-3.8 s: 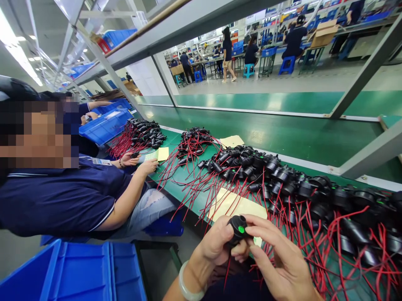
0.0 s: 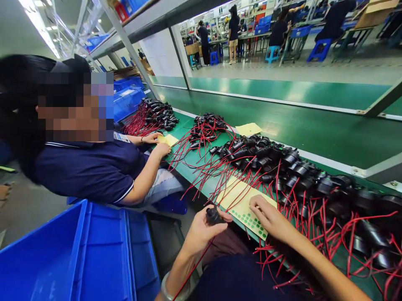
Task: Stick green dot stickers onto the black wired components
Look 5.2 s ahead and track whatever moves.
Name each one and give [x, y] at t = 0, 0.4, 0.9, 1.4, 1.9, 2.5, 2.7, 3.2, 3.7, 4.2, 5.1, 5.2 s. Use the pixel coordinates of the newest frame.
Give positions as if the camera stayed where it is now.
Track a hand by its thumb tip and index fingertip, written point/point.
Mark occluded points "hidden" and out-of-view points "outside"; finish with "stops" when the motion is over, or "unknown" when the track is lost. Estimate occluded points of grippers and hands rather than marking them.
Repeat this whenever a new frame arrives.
black component with red wires: [213, 217] [220, 221] [222, 222] [225, 222] [236, 226] [240, 228] [239, 228] [238, 230] [238, 233] [237, 235] [209, 187] [210, 177]
green dot sticker: hidden hidden hidden hidden hidden hidden hidden [241, 229] [243, 234] [230, 214] [213, 187] [213, 177]
left hand: [229, 225]/[226, 216] [232, 231]/[223, 216] [230, 234]/[224, 217] [232, 237]/[227, 220] [244, 239]/[241, 220] [246, 244]/[244, 220] [245, 244]/[244, 220] [243, 245]/[243, 222] [245, 250]/[246, 229] [243, 250]/[246, 229] [215, 194]/[212, 182] [213, 185]/[210, 172]
right hand: [253, 205]/[253, 212] [253, 211]/[250, 213] [249, 213]/[249, 218] [253, 211]/[253, 217] [252, 228]/[249, 234] [249, 231]/[240, 229] [248, 233]/[239, 229] [257, 235]/[245, 232] [251, 241]/[243, 239] [253, 242]/[240, 241] [262, 211]/[259, 212] [260, 211]/[257, 213]

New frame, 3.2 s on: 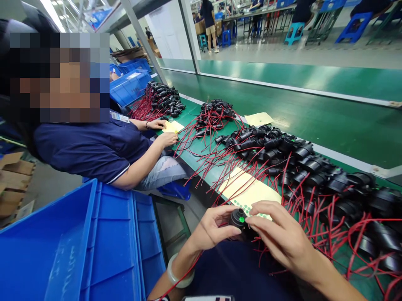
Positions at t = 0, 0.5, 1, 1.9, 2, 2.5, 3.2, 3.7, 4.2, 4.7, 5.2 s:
black component with red wires: [239, 219] [239, 222] [237, 224] [212, 176] [213, 166] [244, 124] hidden hidden hidden hidden hidden
green dot sticker: [242, 219] [243, 223] [231, 203] [216, 176] [217, 166] hidden hidden hidden hidden hidden hidden
left hand: [243, 234]/[244, 212] [244, 239]/[247, 219] [242, 239]/[247, 219] [217, 183]/[215, 170] [216, 174]/[214, 161] [246, 127]/[245, 120] [257, 166]/[258, 163] [263, 238]/[263, 223] [262, 240]/[263, 224] [260, 234]/[262, 218] [257, 219]/[259, 204]
right hand: [258, 226]/[246, 222] [252, 231]/[243, 228] [253, 232]/[240, 230] [264, 203]/[261, 204] [262, 203]/[259, 204] [262, 209]/[259, 206] [281, 218]/[276, 213] [270, 214]/[265, 212] [269, 216]/[262, 212] [268, 215]/[263, 207] [263, 219]/[266, 204]

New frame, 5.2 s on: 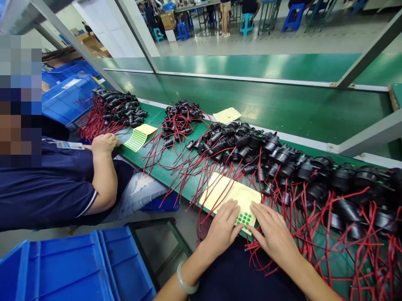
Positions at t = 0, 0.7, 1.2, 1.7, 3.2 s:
yellow sheet of green dot stickers: [231, 201] [225, 205] [239, 215] [238, 211] [235, 204]
left hand: [244, 225]/[242, 209] [243, 244]/[243, 243] [244, 249]/[250, 241] [259, 238]/[260, 228] [259, 221]/[253, 207]
right hand: [249, 224]/[249, 206] [246, 202]/[243, 188] [255, 202]/[253, 191] [260, 230]/[260, 213] [276, 227]/[271, 223]

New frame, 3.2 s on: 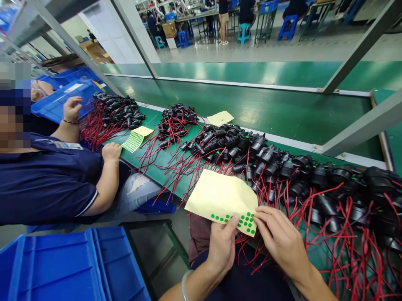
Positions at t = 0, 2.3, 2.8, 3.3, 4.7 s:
black component with red wires: hidden hidden [164, 138] [174, 164] [213, 199]
left hand: [241, 214]/[237, 202] [226, 185]/[229, 176] [172, 141]/[169, 140] [178, 165]/[173, 158] [211, 204]/[216, 191]

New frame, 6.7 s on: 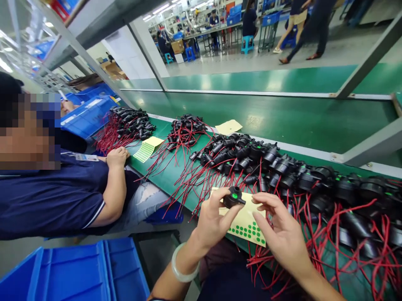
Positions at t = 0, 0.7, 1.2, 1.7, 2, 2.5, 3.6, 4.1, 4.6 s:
black component with red wires: [233, 198] [236, 207] [225, 142] hidden hidden hidden hidden hidden hidden
black component with red wires: hidden hidden hidden hidden hidden hidden [168, 138] [161, 139] [174, 166]
left hand: [239, 206]/[232, 192] [237, 215]/[241, 205] [230, 146]/[226, 138] [247, 232]/[247, 206] [246, 239]/[244, 213] [246, 238]/[244, 214] [172, 137]/[170, 136] [165, 137]/[160, 136] [175, 173]/[176, 151]
right hand: [256, 215]/[254, 204] [245, 222]/[239, 209] [268, 221]/[263, 217] [257, 227]/[252, 223] [256, 225]/[253, 223] [255, 224]/[253, 226] unknown

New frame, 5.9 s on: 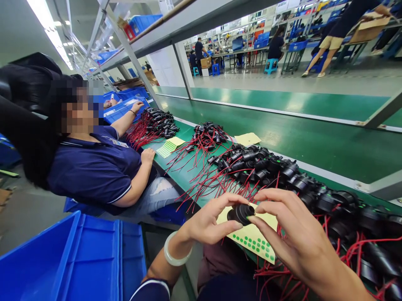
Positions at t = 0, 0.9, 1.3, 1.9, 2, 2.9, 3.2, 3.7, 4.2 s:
black component with red wires: [242, 214] [243, 212] [215, 164] [224, 154] [222, 154] hidden hidden hidden hidden
left hand: [242, 226]/[249, 204] [244, 225]/[249, 203] [219, 169]/[219, 157] [227, 152]/[227, 150] [225, 153]/[225, 151] [254, 253]/[255, 235] stops
right hand: [258, 217]/[254, 214] [262, 228]/[249, 218] [279, 227]/[271, 218] [277, 231]/[273, 231] [272, 236]/[267, 235] [261, 241]/[257, 240] [259, 238]/[258, 242] [263, 244]/[256, 241] [259, 241]/[255, 239]

